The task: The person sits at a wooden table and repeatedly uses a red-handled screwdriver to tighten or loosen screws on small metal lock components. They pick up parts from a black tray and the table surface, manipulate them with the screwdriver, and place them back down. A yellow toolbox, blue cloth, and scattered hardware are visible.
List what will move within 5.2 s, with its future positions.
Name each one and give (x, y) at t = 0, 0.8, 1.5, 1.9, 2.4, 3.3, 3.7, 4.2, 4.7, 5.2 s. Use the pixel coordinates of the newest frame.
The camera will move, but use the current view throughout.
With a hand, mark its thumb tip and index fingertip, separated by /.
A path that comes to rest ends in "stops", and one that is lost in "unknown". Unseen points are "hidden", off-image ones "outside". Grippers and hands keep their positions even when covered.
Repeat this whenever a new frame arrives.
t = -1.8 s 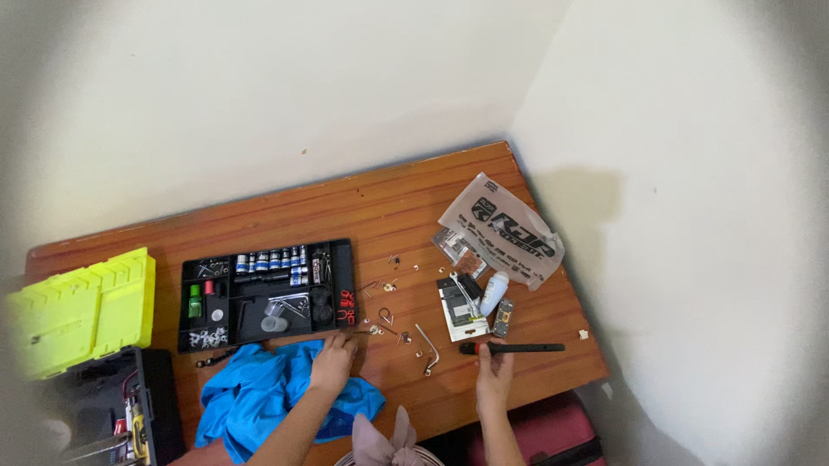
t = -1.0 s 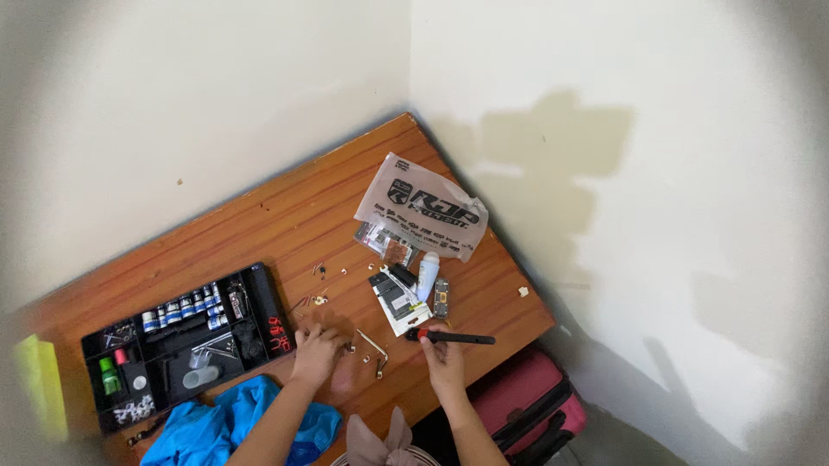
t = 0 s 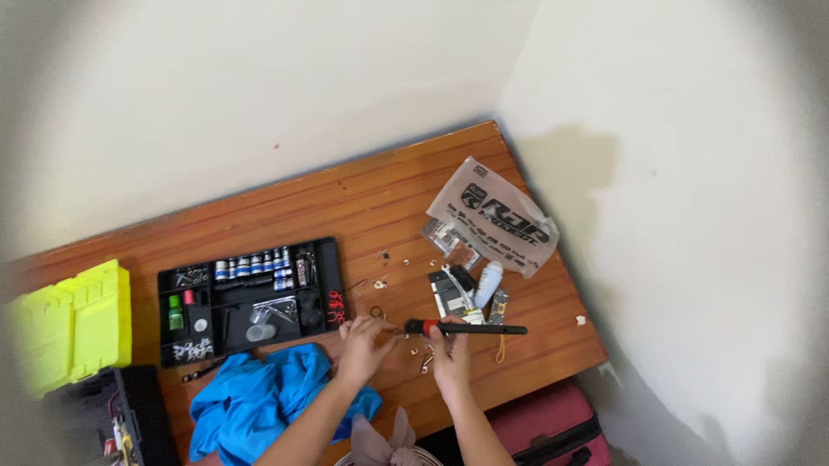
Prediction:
black brush with red collar: (465, 329) (424, 330) (414, 330) (422, 322) (414, 298) (381, 277) (390, 275) (405, 248) (390, 257) (394, 279)
thin brass and steel pin: (391, 331) (343, 337) (339, 337) (338, 335) (346, 333) stops
left hand: (396, 339)/(390, 327) (355, 345)/(347, 336) (354, 347)/(347, 337) (354, 341)/(348, 331) (340, 310)/(335, 306) (285, 278)/(299, 280) (197, 259)/(210, 261) (252, 265)/(246, 262) (322, 285)/(311, 280) (335, 295)/(326, 291)
right hand: (434, 330)/(441, 321) (390, 335)/(399, 325) (384, 336)/(391, 324) (391, 326)/(400, 314) (381, 304)/(391, 292) (336, 285)/(345, 273) (353, 281)/(362, 270) (367, 261)/(378, 249) (347, 261)/(358, 248) (367, 283)/(377, 272)

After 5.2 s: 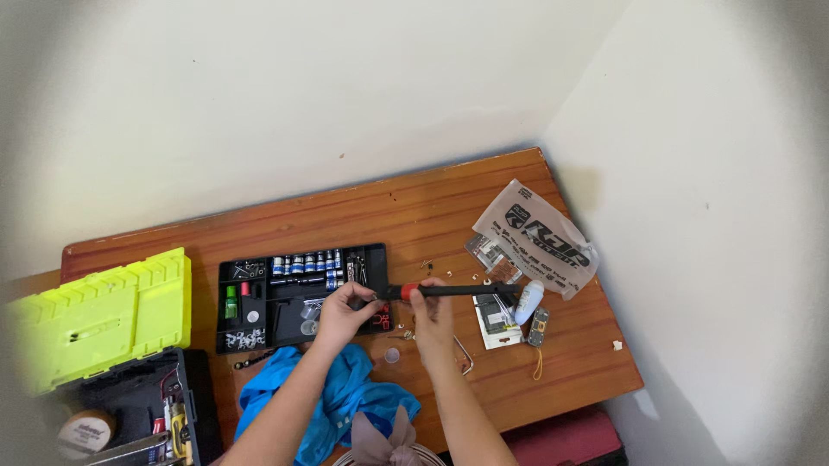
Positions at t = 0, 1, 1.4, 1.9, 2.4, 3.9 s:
black brush with red collar: (440, 291) (461, 307) (467, 320) (458, 316) (456, 326) (509, 348)
small dark metal part: (372, 298) (386, 305) (390, 305) (387, 302) (376, 311) hidden
left hand: (380, 303)/(372, 298) (389, 310)/(381, 304) (391, 310)/(390, 311) (385, 301)/(395, 307) (373, 308)/(385, 319) (345, 281)/(339, 269)
right hand: (416, 293)/(423, 283) (429, 304)/(437, 295) (433, 315)/(441, 305) (426, 315)/(435, 305) (424, 321)/(432, 311) (474, 344)/(485, 336)

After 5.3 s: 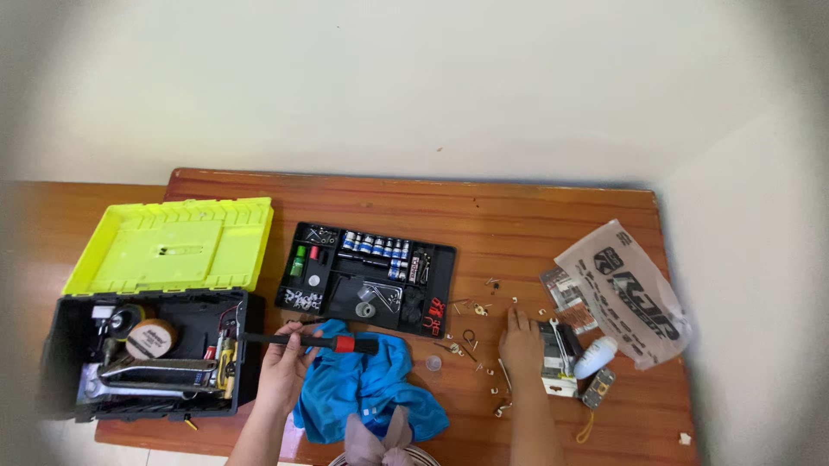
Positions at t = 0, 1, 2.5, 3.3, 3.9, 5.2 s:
black brush with red collar: (311, 342) (294, 336) (555, 365) (561, 383) (552, 370) (475, 398)
flat black and white retail packet: (558, 359) (558, 359) (558, 359) (555, 328) (534, 354) (408, 329)
left hand: (293, 337)/(298, 327) (300, 335)/(300, 326) (454, 331)/(464, 316) (484, 348)/(497, 337) (472, 339)/(475, 331) (379, 324)/(398, 323)
right hand: (506, 330)/(512, 308) (448, 295)/(451, 288) (539, 379)/(553, 372) (542, 402)/(556, 400) (530, 379)/(536, 370) (445, 365)/(449, 360)

